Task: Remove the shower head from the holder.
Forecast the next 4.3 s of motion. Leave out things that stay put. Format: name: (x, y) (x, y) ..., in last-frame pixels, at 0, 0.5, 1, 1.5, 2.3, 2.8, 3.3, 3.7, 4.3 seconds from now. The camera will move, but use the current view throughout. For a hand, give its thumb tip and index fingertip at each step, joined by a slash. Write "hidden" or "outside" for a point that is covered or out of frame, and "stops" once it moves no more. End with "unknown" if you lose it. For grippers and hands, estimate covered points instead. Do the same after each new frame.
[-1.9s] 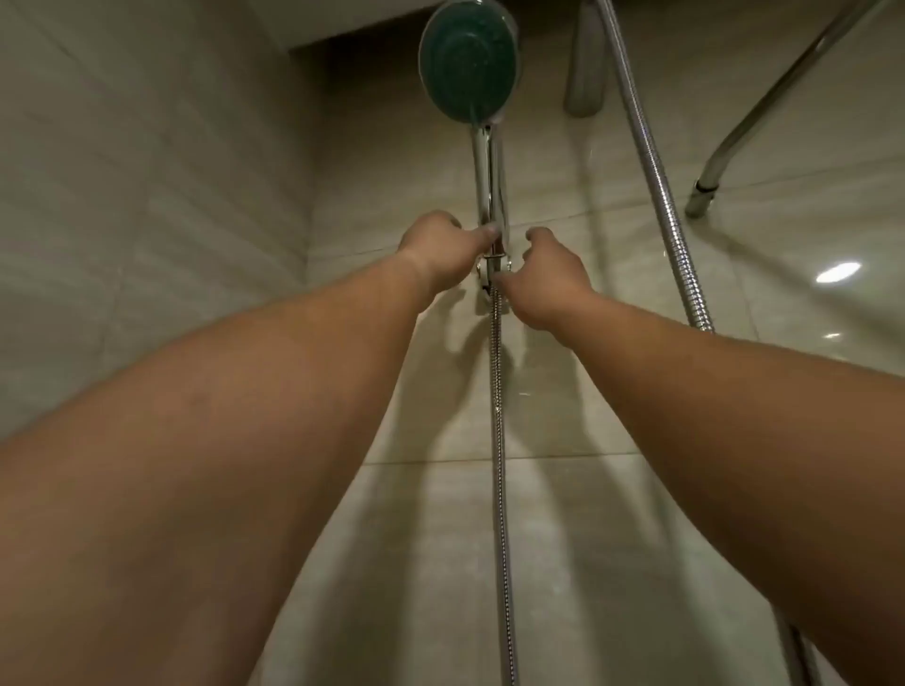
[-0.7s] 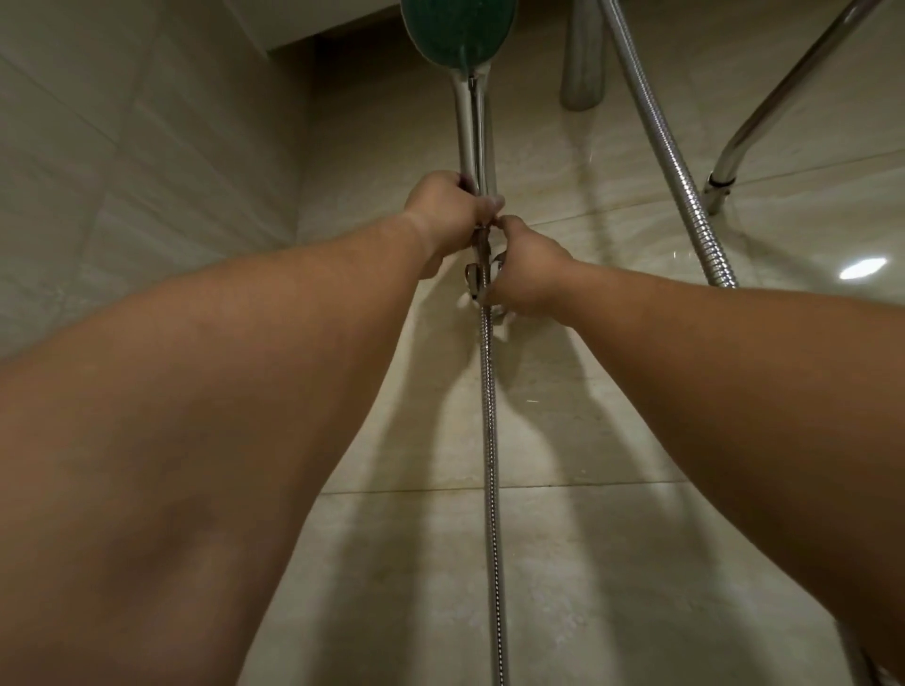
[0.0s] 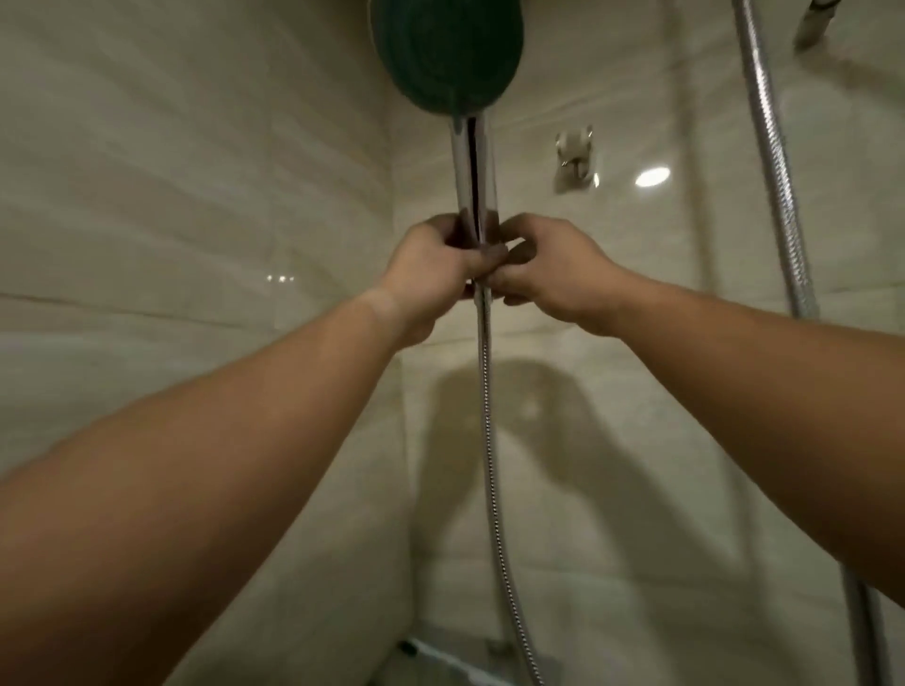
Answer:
chrome shower head with green face: (461, 106) (391, 364) (419, 474) (373, 659) outside stops
flexible metal shower hose: (496, 530) outside outside outside outside outside outside outside outside
left hand: (499, 258)/(497, 237) (417, 463)/(426, 470) (410, 581)/(413, 559) outside outside outside outside outside outside
right hand: (486, 284)/(489, 249) (410, 514)/(416, 482) (390, 635)/(392, 581) outside outside outside outside outside outside

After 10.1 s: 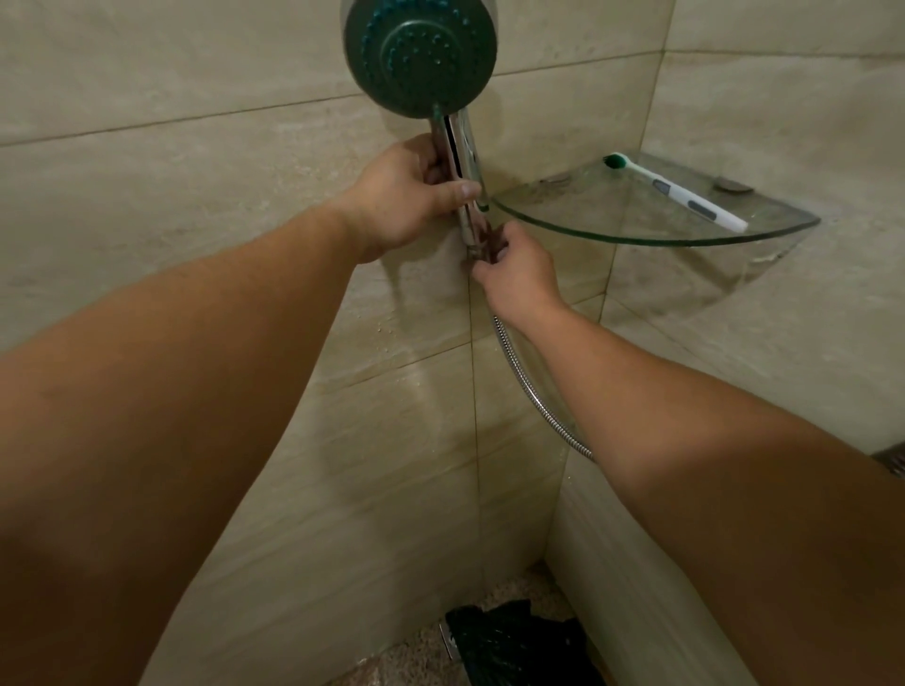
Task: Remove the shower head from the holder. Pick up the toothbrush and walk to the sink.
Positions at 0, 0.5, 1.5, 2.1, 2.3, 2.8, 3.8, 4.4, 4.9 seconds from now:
chrome shower head with green face: (440, 109) (439, 108) (449, 111) (464, 105) (469, 102) (474, 116) (522, 203) (535, 172) (499, 173)
flexible metal shower hose: (549, 416) (548, 416) (537, 413) (547, 432) (552, 430) (563, 434) (793, 476) stops
white toothbrush with green bristles: (677, 192) (677, 192) (677, 192) (677, 192) (677, 192) (677, 192) (677, 192) (677, 192) (649, 181)
left hand: (472, 189)/(468, 165) (474, 189)/(470, 170) (476, 189)/(470, 159) (489, 191)/(483, 166) (491, 187)/(486, 161) (494, 201)/(488, 163) (529, 282)/(520, 234) (544, 245)/(537, 220) (512, 235)/(503, 222)
right hand: (472, 262)/(485, 249) (459, 256)/(476, 243) (480, 266)/(481, 246) (478, 267)/(484, 243) (481, 267)/(481, 253) (487, 292)/(500, 284) (589, 406)/(588, 418) (699, 182)/(697, 173) (678, 198)/(684, 187)

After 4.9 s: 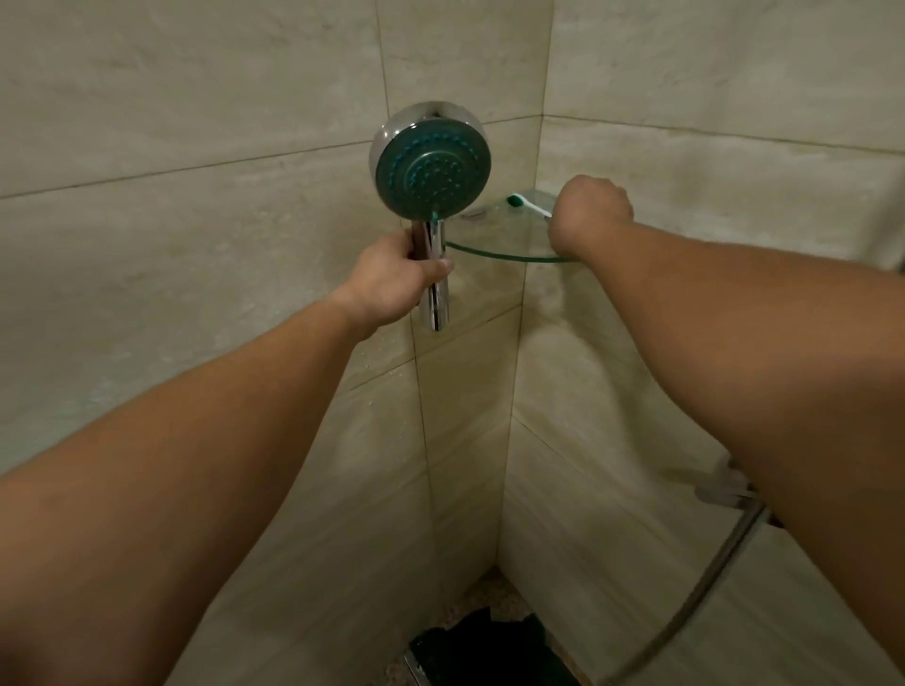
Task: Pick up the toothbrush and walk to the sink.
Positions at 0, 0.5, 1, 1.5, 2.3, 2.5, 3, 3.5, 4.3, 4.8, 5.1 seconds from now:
chrome shower head with green face: (433, 212) (383, 249) (255, 510) outside hidden hidden hidden hidden hidden hidden hidden
white toothbrush with green bristles: (546, 214) (506, 247) (404, 452) (267, 565) outside outside outside hidden hidden hidden hidden
left hand: (449, 261)/(438, 252) (397, 316)/(392, 313) (260, 580)/(248, 577) outside unknown
right hand: (568, 226)/(571, 218) (520, 258)/(522, 262) (406, 471)/(403, 469) (280, 574)/(275, 579) outside outside outside unknown

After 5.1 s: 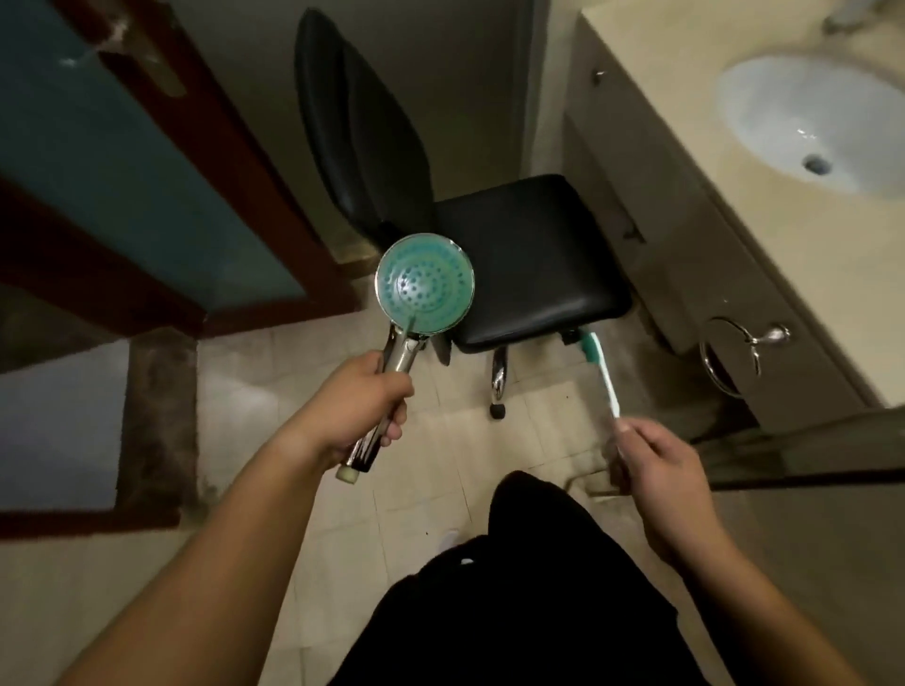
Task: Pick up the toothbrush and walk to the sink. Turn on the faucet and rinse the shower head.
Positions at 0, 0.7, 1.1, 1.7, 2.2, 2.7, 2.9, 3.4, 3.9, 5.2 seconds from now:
chrome shower head with green face: (412, 330) (544, 222) (684, 129) (902, 89) outside outside outside outside (837, 58) (817, 92)
white toothbrush with green bristles: (615, 406) (735, 168) (755, 248) outside outside outside outside outside (889, 78) outside
left hand: (405, 388)/(399, 386) (519, 268)/(518, 258) (636, 173)/(639, 165) (826, 132)/(832, 120) outside outside outside (892, 104)/(893, 96) (795, 86)/(792, 79) (787, 103)/(784, 102)
right hand: (616, 422)/(600, 427) (731, 186)/(706, 187) (744, 263)/(724, 255) outside outside outside outside outside (879, 80)/(863, 89) outside

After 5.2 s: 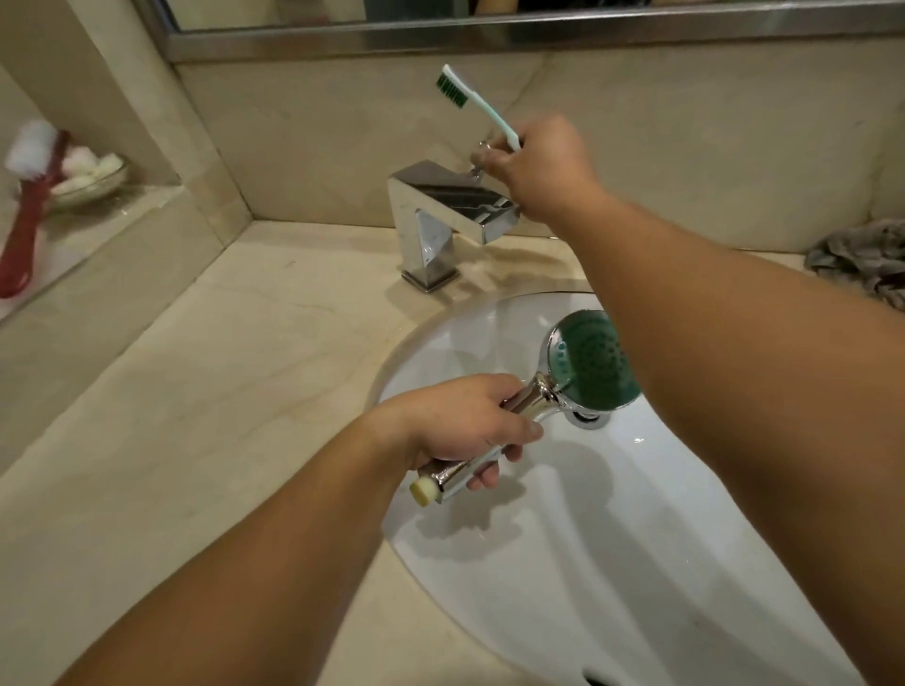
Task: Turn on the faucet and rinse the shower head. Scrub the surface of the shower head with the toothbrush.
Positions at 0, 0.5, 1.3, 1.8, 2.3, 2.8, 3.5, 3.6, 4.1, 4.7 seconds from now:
chrome shower head with green face: (554, 385) (548, 383) (545, 382) (543, 383) (544, 383) (554, 400) (543, 408) (536, 406) (516, 394) (513, 394)
white toothbrush with green bristles: (511, 137) (516, 133) (512, 131) (510, 131) (511, 132) (621, 223) (536, 284) (547, 279) (642, 373) (605, 374)
left hand: (532, 430)/(523, 427) (526, 427)/(520, 423) (524, 423)/(517, 419) (523, 422)/(515, 421) (524, 423)/(515, 421) (532, 423)/(528, 428) (524, 420)/(519, 430) (511, 420)/(514, 429) (502, 408)/(494, 430) (496, 404)/(488, 422)
right hand: (473, 146)/(483, 157) (487, 145)/(501, 163) (485, 142)/(496, 164) (484, 144)/(495, 162) (483, 143)/(495, 163) (614, 223)/(629, 231) (535, 276)/(548, 289) (548, 270)/(558, 285) (648, 364)/(654, 385) (608, 371)/(615, 392)

